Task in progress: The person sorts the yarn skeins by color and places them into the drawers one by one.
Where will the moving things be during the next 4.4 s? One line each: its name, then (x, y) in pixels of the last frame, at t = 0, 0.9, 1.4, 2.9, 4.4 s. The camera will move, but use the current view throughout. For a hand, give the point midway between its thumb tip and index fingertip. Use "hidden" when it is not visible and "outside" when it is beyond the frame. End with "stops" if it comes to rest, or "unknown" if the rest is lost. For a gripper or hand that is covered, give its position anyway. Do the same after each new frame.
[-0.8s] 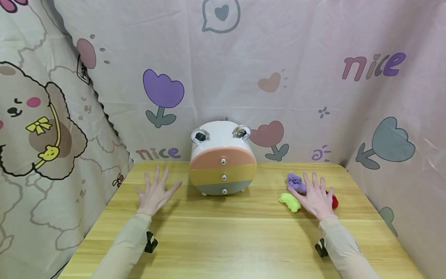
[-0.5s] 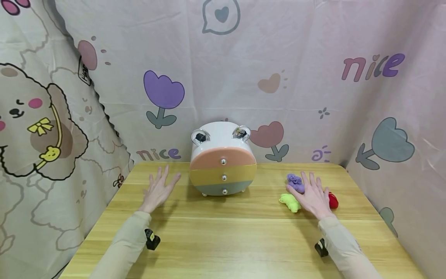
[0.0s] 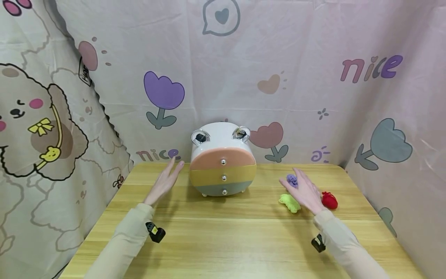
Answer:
peach-pink drawer with silver knob: (223, 159) (223, 159) (223, 159) (223, 159) (226, 175)
left hand: (171, 159) (188, 146) (191, 147) stops
right hand: (285, 173) (252, 165) (230, 166) (217, 164) (221, 183)

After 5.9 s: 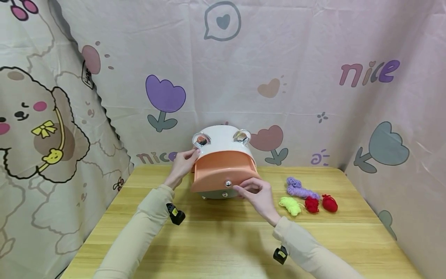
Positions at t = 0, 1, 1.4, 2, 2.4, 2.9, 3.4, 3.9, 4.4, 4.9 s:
neon yellow yarn skein: (291, 205) (291, 205) (291, 205) (291, 205) (290, 205) (290, 205) (290, 204) (290, 203) (291, 200) (291, 188)
right hand: (232, 191) (283, 193) (292, 198) (293, 204) (292, 207) (291, 208) (290, 208) (291, 208) (293, 205) (293, 192)

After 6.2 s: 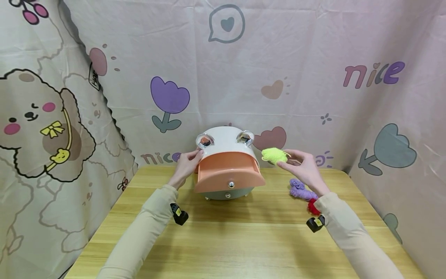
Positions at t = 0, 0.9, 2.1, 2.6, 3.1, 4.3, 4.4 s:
neon yellow yarn skein: (275, 156) (246, 153) (228, 161) stops
right hand: (277, 157) (248, 153) (247, 154) (257, 161) (258, 172) (230, 189) (229, 189)

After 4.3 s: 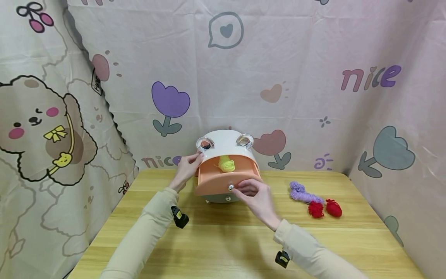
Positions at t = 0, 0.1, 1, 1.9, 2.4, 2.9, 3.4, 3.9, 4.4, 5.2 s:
peach-pink drawer with silver knob: (230, 183) (230, 183) (230, 183) (228, 176) (227, 170) (227, 166) stops
right hand: (230, 191) (229, 191) (226, 191) (224, 182) (223, 177) (223, 172) (223, 170) (222, 171) (226, 186) (222, 188)

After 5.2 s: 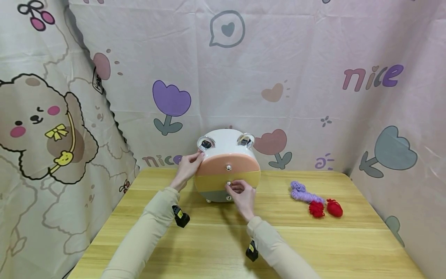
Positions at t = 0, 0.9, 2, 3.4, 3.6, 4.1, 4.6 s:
yellow drawer with silver knob: (228, 182) (228, 182) (229, 189) (230, 205) stops
right hand: (223, 187) (223, 187) (224, 194) (226, 213) stops

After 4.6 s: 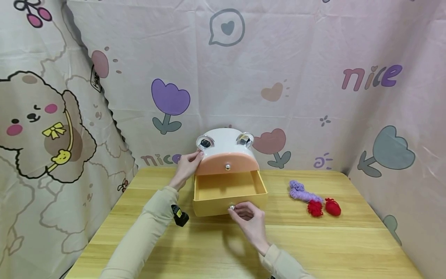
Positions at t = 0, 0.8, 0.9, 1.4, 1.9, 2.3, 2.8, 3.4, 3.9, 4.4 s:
red yarn skein: (315, 208) (315, 208) (315, 208) (315, 208) (315, 208) (314, 208) (313, 208) (313, 207) (313, 203) (310, 198)
right hand: (228, 213) (309, 199) (314, 200) (315, 206) (314, 209) (314, 210) (314, 211) (315, 211) (313, 208) (310, 201)

